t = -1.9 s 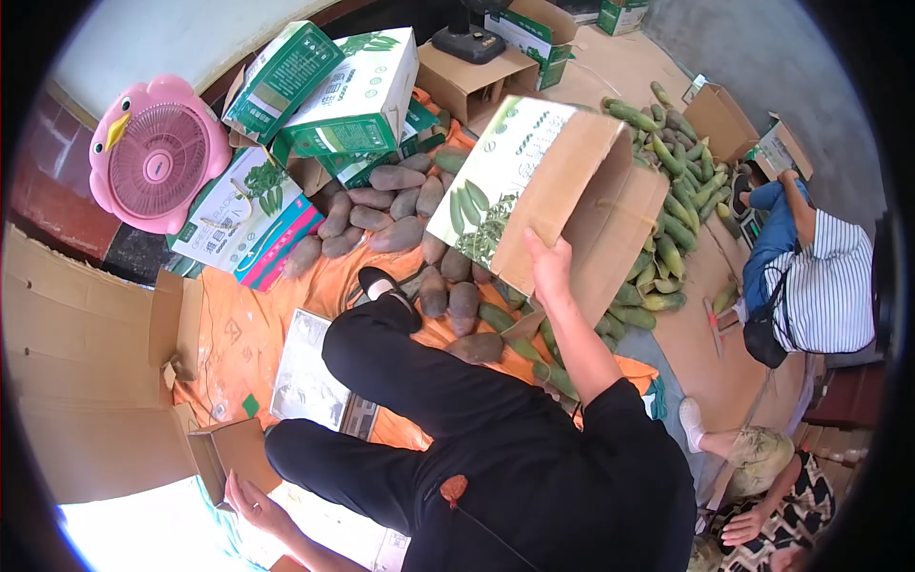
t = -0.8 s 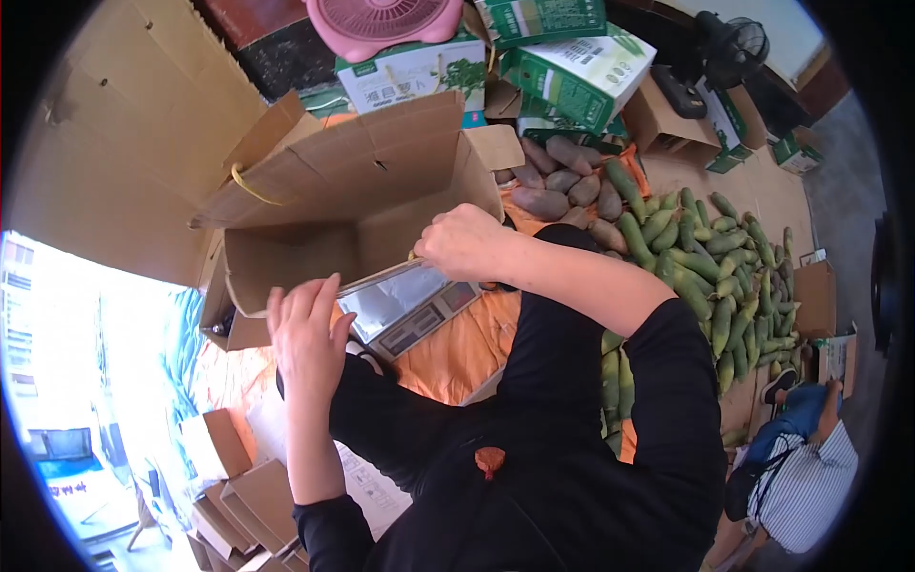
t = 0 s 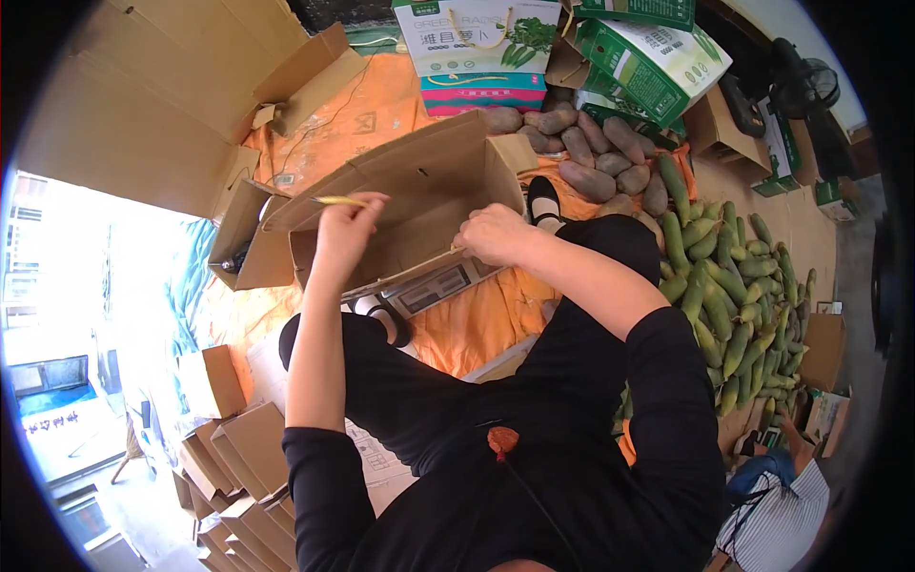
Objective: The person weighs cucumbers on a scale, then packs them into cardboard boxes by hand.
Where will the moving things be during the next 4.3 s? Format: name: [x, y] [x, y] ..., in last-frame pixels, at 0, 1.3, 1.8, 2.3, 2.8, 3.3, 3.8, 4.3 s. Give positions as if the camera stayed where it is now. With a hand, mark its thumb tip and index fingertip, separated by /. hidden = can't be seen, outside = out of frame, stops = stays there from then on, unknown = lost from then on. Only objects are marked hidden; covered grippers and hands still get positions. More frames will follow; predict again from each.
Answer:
green cucumber: hidden hidden hidden hidden hidden [519, 89] [411, 238] [452, 233]
left hand: [379, 205]/[384, 201] [407, 277]/[409, 264] [403, 273]/[407, 266] [397, 274]/[402, 265] [393, 278]/[402, 269] [392, 278]/[404, 268] [403, 273]/[407, 265] [407, 274]/[410, 260]
right hand: [470, 252]/[467, 247] [606, 311]/[609, 309] [564, 310]/[564, 299] [594, 301]/[604, 286] [618, 294]/[630, 278] [502, 120]/[498, 71] [418, 231]/[416, 225] [572, 165]/[564, 138]

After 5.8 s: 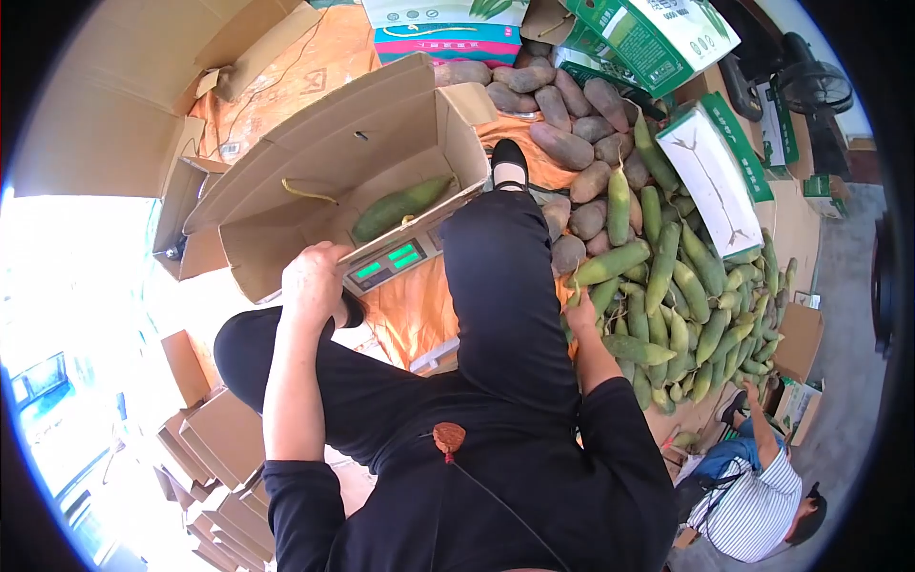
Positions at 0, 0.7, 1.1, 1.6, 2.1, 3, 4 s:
green cucumber: [575, 307] [511, 90] [362, 171] [390, 190] stops
green cucumber: hidden hidden hidden [660, 360] [631, 349] [644, 205] [360, 219]
left hand: [338, 265]/[348, 253] [335, 269]/[348, 256] [343, 272]/[349, 258] [342, 279]/[351, 259] [346, 273]/[350, 259] [318, 287]/[317, 274] [318, 294]/[316, 277]
right hand: [565, 308]/[581, 291] [499, 119]/[504, 30] [362, 187]/[362, 179] [588, 227]/[590, 215] [657, 349]/[666, 364] [658, 229]/[696, 195] [491, 133]/[488, 107]

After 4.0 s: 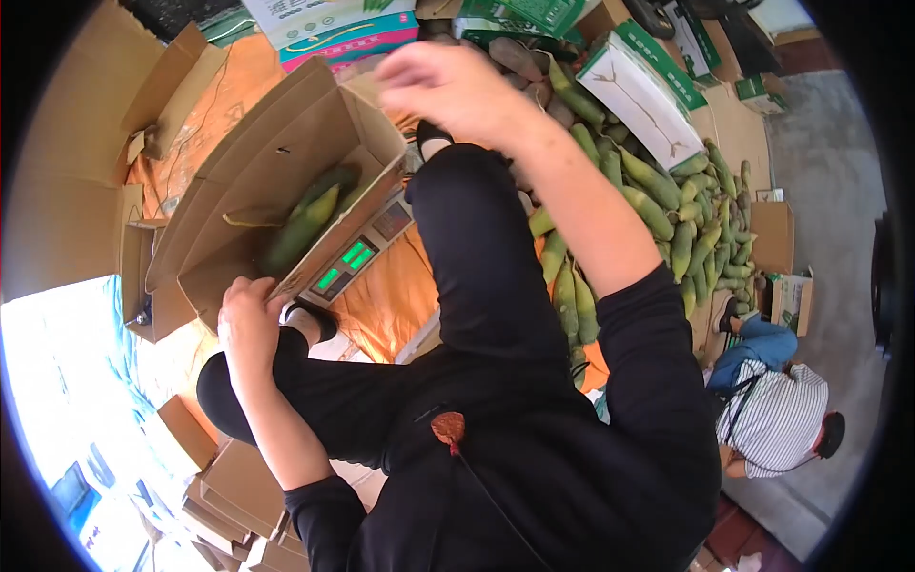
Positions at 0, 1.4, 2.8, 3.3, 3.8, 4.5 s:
open cardboard box with green print and yellow handle: [279, 200] [305, 181] [270, 209] [261, 218] [275, 197] [288, 176]
green cucumber: hidden [579, 300] [536, 98] [251, 214] [295, 207] [295, 207]
left hand: [277, 304]/[271, 289] [150, 563]/[143, 531] [304, 307]/[276, 272] [299, 301]/[281, 270] [299, 297]/[281, 267] [278, 279]/[272, 257]
right hand: [386, 98]/[380, 78] [578, 255]/[576, 255] [610, 18]/[600, 10] [218, 170]/[210, 176] [487, 100]/[480, 92] [549, 167]/[569, 154]

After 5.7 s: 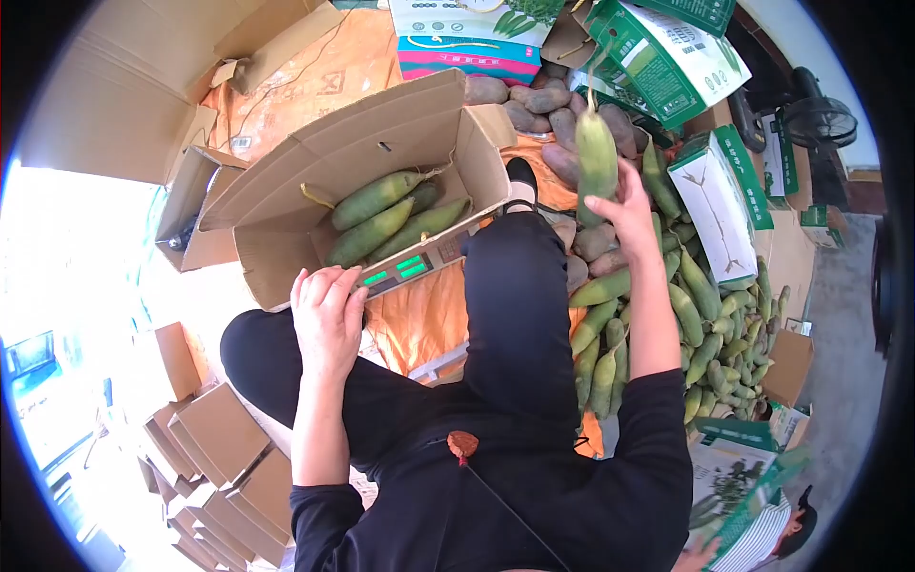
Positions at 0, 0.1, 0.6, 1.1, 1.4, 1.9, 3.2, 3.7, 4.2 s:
open cardboard box with green print and yellow handle: [360, 193] [358, 196] [349, 193] [375, 190] [379, 189] [379, 189] [349, 196] [355, 196] [364, 200]
green cucumber: [595, 164] [579, 139] [404, 190] [437, 198] stops
green cucumber: hidden hidden hidden hidden [612, 376] [613, 362] [440, 169] [335, 228] [335, 228]
left hand: [362, 291]/[355, 270] [359, 293]/[354, 272] [361, 298]/[358, 279] [360, 294]/[357, 273] [357, 287]/[357, 270] [350, 282]/[351, 263] [348, 293]/[344, 280] [349, 295]/[347, 280] [340, 285]/[340, 270]
right hand: [588, 201]/[608, 156] [574, 186]/[594, 122] [447, 187]/[440, 135] [547, 288]/[546, 279] [540, 333]/[537, 328] [624, 335]/[630, 338] [564, 104]/[523, 100] [487, 159]/[470, 144] [566, 301]/[562, 295]

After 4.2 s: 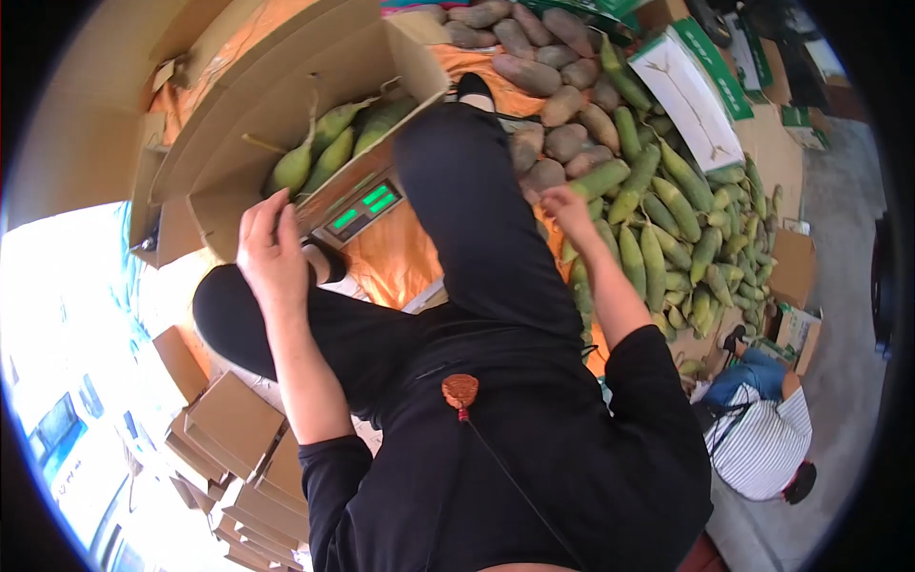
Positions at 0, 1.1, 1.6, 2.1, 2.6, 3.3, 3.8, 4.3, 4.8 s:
open cardboard box with green print and yellow handle: [300, 126] [308, 118] [301, 132] [292, 129] [283, 133] [305, 117] [309, 115] [317, 115] [307, 119]
green cucumber: hidden [581, 227] [583, 226] [599, 181] [354, 97] [349, 123] stops
right hand: [544, 200]/[539, 195] [567, 237]/[565, 247] [586, 218]/[575, 230] [618, 203]/[608, 210] [384, 94]/[388, 84] [551, 244]/[550, 238] [556, 256]/[555, 253] [569, 236]/[571, 227] [591, 242]/[590, 226]

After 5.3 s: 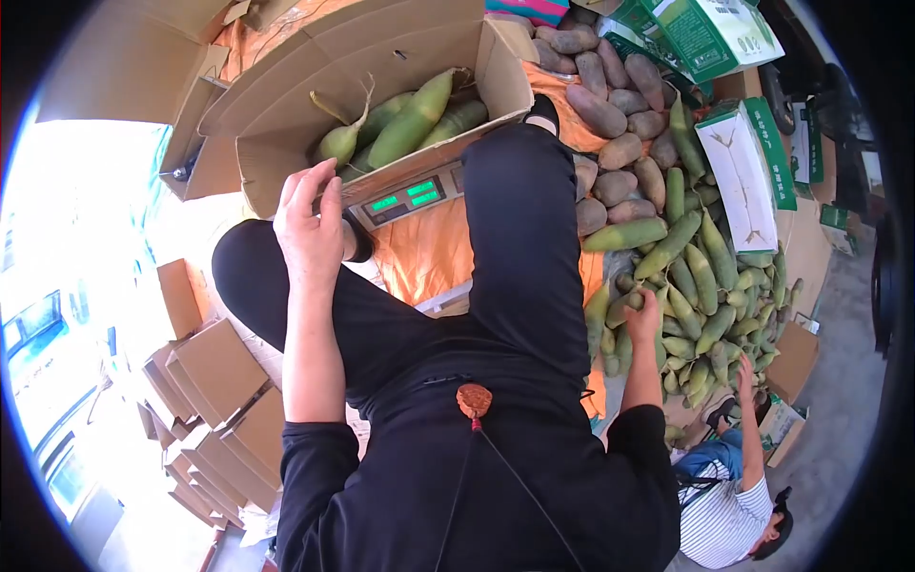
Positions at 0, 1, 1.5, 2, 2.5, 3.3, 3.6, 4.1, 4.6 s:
green cucumber: [628, 305] [421, 119] [455, 88] stops
left hand: [334, 181]/[332, 164] [336, 183]/[336, 166] [344, 182]/[342, 164] [339, 178]/[339, 163] [340, 180]/[340, 163] [315, 185]/[316, 166] [255, 203]/[250, 176] [235, 169]/[233, 180] [264, 171]/[254, 187]
right hand: [626, 308]/[638, 290] [518, 76]/[518, 48] [591, 201]/[592, 192] [556, 247]/[552, 244] [555, 246]/[552, 243] [613, 97]/[607, 82] [542, 39]/[545, 30] [504, 60]/[533, 48] [493, 64]/[512, 59]

